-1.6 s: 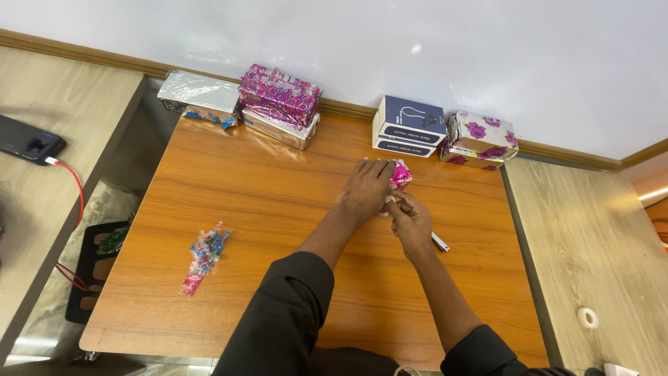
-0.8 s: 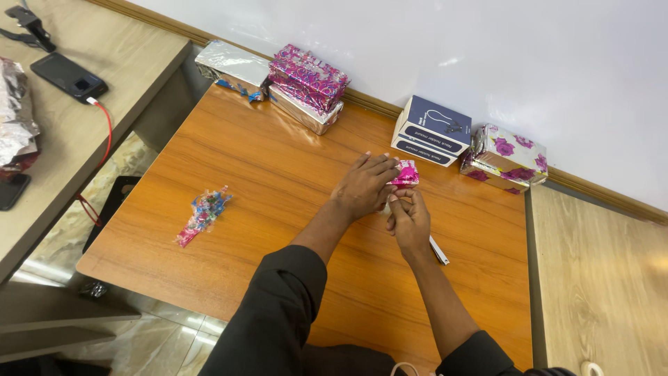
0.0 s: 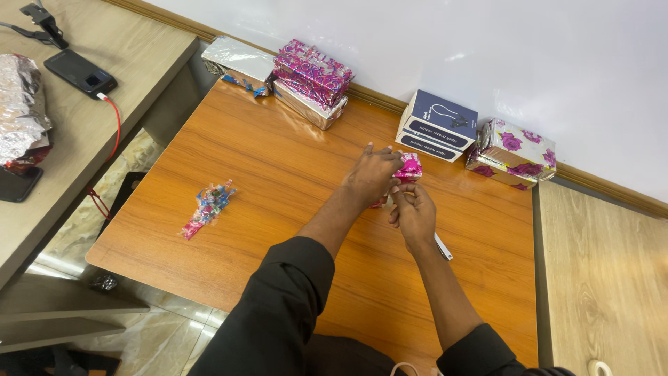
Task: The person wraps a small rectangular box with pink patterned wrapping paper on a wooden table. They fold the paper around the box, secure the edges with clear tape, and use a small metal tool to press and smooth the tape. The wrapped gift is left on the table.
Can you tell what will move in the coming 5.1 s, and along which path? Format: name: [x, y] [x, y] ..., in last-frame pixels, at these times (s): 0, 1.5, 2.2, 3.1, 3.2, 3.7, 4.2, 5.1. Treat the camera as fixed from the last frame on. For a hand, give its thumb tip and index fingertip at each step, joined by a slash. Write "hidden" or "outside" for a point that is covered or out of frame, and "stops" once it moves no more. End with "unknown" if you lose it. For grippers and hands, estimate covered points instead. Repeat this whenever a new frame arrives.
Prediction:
pink patterned wrapped box: [401, 172] [403, 174] [388, 165] [385, 159] [384, 160] stops
small metal cutting tool: [443, 247] [431, 229] [420, 218] hidden hidden hidden hidden hidden
left hand: [395, 183]/[401, 165] [395, 176]/[405, 159] [391, 184]/[400, 153] [389, 173]/[398, 148] [388, 173]/[398, 148] [387, 177]/[379, 178] [390, 171]/[388, 178] [399, 169]/[393, 180]
right hand: [394, 188]/[394, 190] [419, 244]/[438, 231] [423, 214]/[418, 207] [409, 185]/[401, 179] [410, 183]/[401, 177] [410, 180]/[404, 177] [413, 181]/[404, 177] [412, 188]/[399, 179]

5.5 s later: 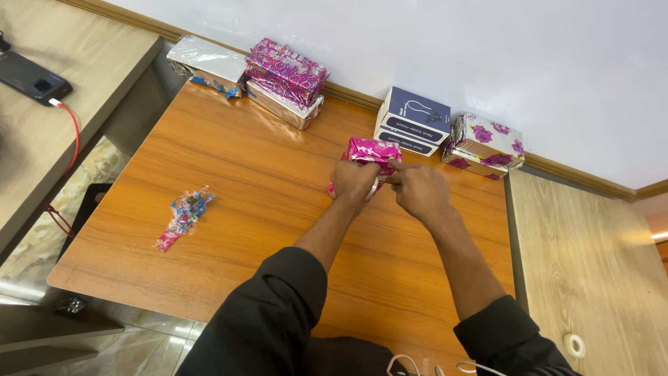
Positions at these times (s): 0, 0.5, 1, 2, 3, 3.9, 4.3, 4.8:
small metal cutting tool: hidden [406, 181] [396, 171] [390, 182] [389, 181] [425, 220] [415, 223] [413, 222]
roll of clear tape: [373, 188] [372, 187] [372, 186] [356, 210] [346, 209] [358, 219] [361, 225] [367, 224]
left hand: [377, 169]/[370, 176] [374, 168]/[375, 173] [378, 169]/[374, 174] [366, 196]/[361, 196] [348, 194]/[348, 190] [361, 204]/[360, 201] [365, 211]/[364, 211] [370, 213]/[371, 212]
right hand: [395, 185]/[384, 179] [402, 189]/[398, 179] [375, 164]/[388, 159] [372, 168]/[384, 168] [369, 170]/[383, 169] [412, 226]/[425, 222] [413, 228]/[414, 225] [415, 230]/[415, 221]

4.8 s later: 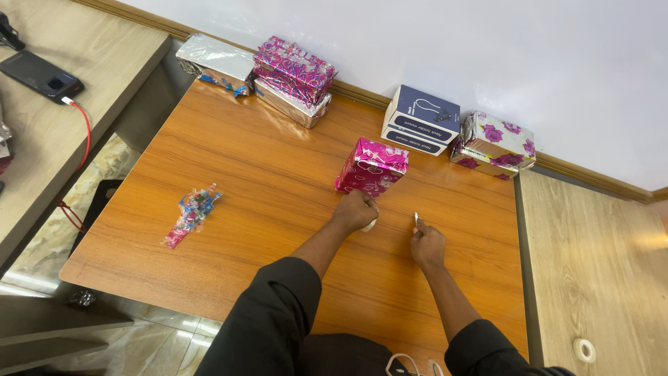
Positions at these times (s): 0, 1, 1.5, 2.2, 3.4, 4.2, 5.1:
pink patterned wrapped box: [373, 168] [373, 168] [373, 168] [373, 168] [360, 205] [347, 241] [352, 227]
small metal cutting tool: [416, 221] [422, 226] [429, 237] stops
roll of clear tape: [369, 223] [370, 225] [376, 223] [386, 229] [403, 246] hidden hidden
left hand: [373, 213]/[374, 211] [375, 214]/[374, 212] [381, 217]/[380, 214] [373, 217]/[370, 214] [358, 205]/[350, 182] [343, 202]/[340, 201] [363, 240]/[355, 175]
right hand: [418, 230]/[419, 220] [420, 232]/[426, 226] [384, 233]/[381, 219] [383, 243]/[390, 235] [387, 200]/[391, 188] [381, 210]/[379, 204] [398, 199]/[386, 203]

